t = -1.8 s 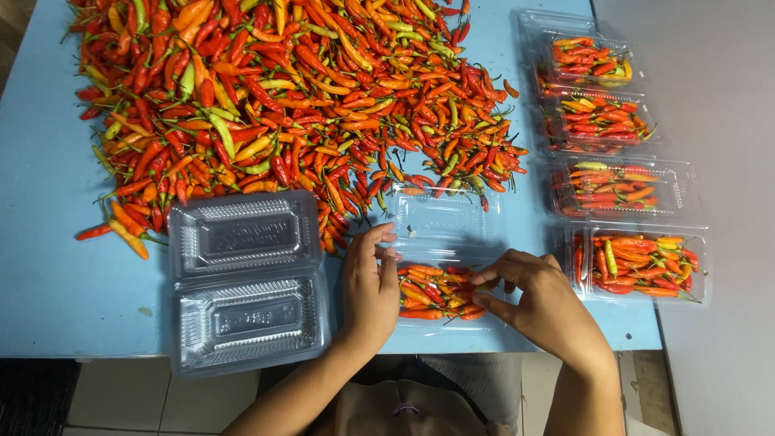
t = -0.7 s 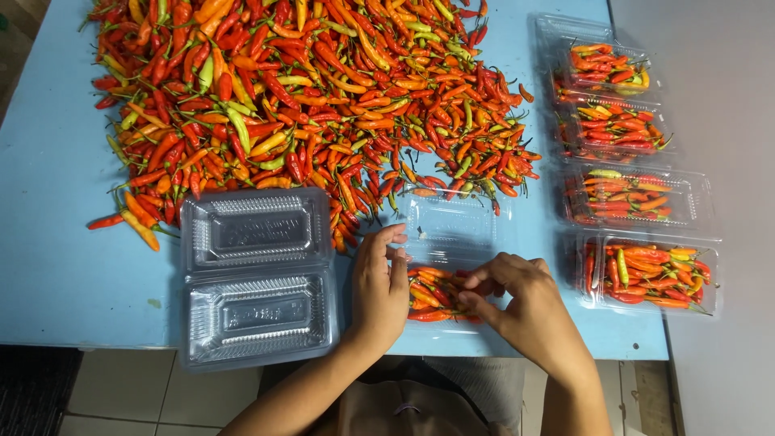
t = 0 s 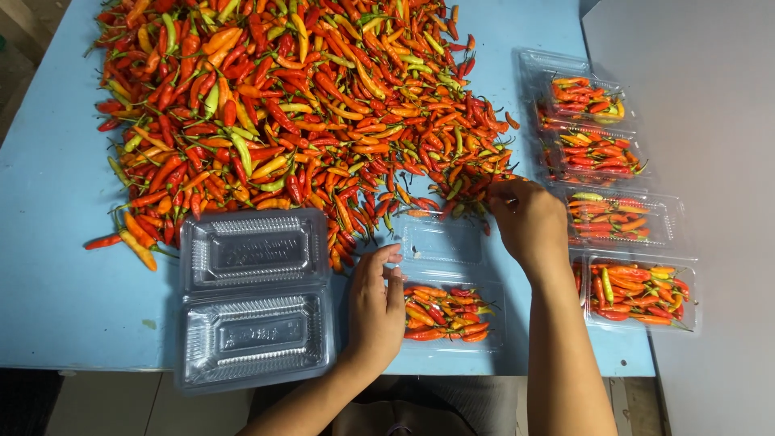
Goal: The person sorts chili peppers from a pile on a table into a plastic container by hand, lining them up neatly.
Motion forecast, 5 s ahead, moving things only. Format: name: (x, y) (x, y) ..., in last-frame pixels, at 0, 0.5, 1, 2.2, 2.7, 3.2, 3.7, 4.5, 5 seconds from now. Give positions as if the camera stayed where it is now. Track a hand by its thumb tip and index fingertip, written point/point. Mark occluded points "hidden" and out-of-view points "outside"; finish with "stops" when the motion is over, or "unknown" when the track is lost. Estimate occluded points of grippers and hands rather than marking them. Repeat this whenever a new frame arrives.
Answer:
short red chili pepper: hidden hidden (472, 165) (481, 220) (472, 292) stops
right hand: (497, 202)/(490, 191) (487, 174)/(467, 158) (483, 170)/(466, 152) (489, 220)/(482, 209) (480, 303)/(472, 289) (483, 300)/(482, 294) (458, 183)/(444, 165) (444, 148)/(441, 145) (417, 168)/(431, 169)

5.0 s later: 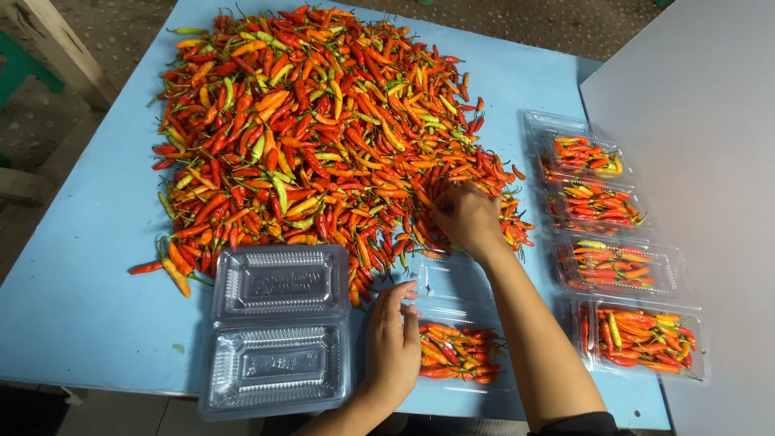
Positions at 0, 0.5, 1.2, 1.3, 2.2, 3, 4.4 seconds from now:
long orange chili pepper: hidden (467, 231) (440, 329) stops
right hand: (432, 212)/(445, 213) (486, 243)/(476, 237) (484, 330)/(478, 324) (472, 343)/(470, 334) (477, 199)/(459, 190) (435, 185)/(446, 194) (437, 221)/(458, 215)

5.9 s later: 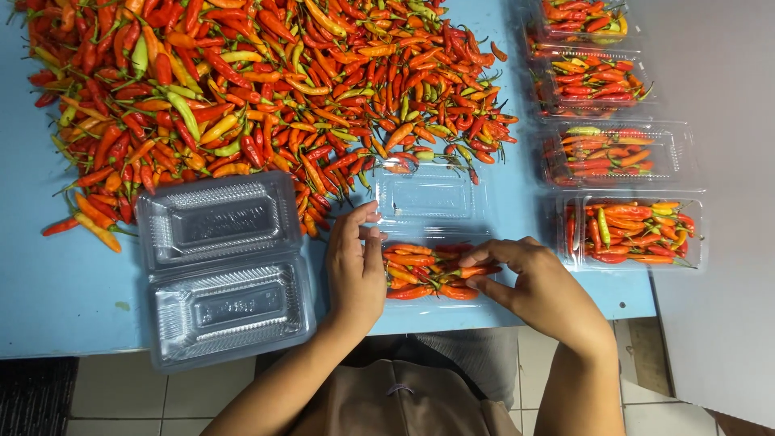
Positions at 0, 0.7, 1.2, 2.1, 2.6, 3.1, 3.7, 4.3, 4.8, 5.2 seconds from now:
orange-red chili pepper: (477, 270) (459, 276) (458, 277) hidden hidden hidden hidden hidden hidden hidden
plump red chili pepper: hidden hidden hidden hidden (346, 166) (400, 124) (464, 259) (425, 274) (405, 284) (401, 286)
right hand: (467, 283)/(460, 265) (467, 284)/(462, 271) (465, 284)/(462, 281) (346, 169)/(341, 150) (346, 182)/(345, 174) (378, 138)/(380, 131) (455, 271)/(445, 258) (421, 288)/(410, 262) (408, 293)/(401, 273) (398, 248)/(399, 232)

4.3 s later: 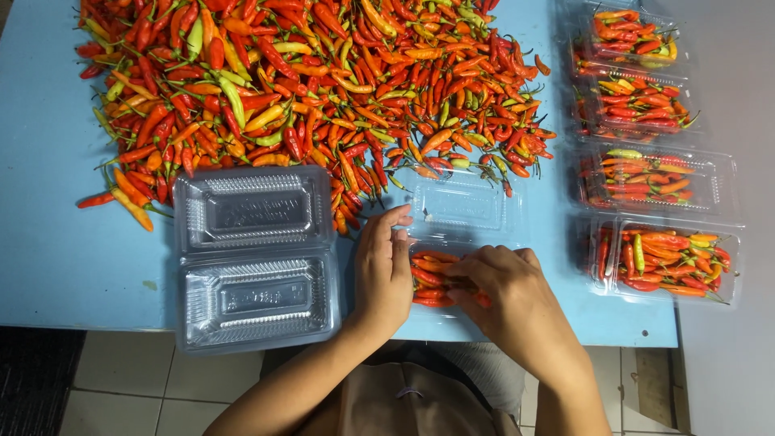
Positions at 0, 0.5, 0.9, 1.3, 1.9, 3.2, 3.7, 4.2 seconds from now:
plump red chili pepper: (455, 283) (434, 291) (430, 293) (430, 293) (430, 293) (430, 293) hidden hidden
small red chili with green stem: hidden hidden hidden hidden (440, 204) (440, 255) hidden hidden
left hand: (398, 235)/(407, 211) (398, 236)/(409, 212) (398, 234)/(406, 213) (395, 232)/(407, 211) (394, 232)/(407, 212) (406, 242)/(409, 212) (429, 249)/(407, 208) (433, 252)/(407, 207)
right hand: (452, 298)/(444, 270) (438, 301)/(434, 281) (436, 256)/(439, 240) (415, 140)/(415, 130) (449, 215)/(451, 201) (463, 249)/(460, 236) (393, 152)/(391, 140) (395, 157)/(405, 148)

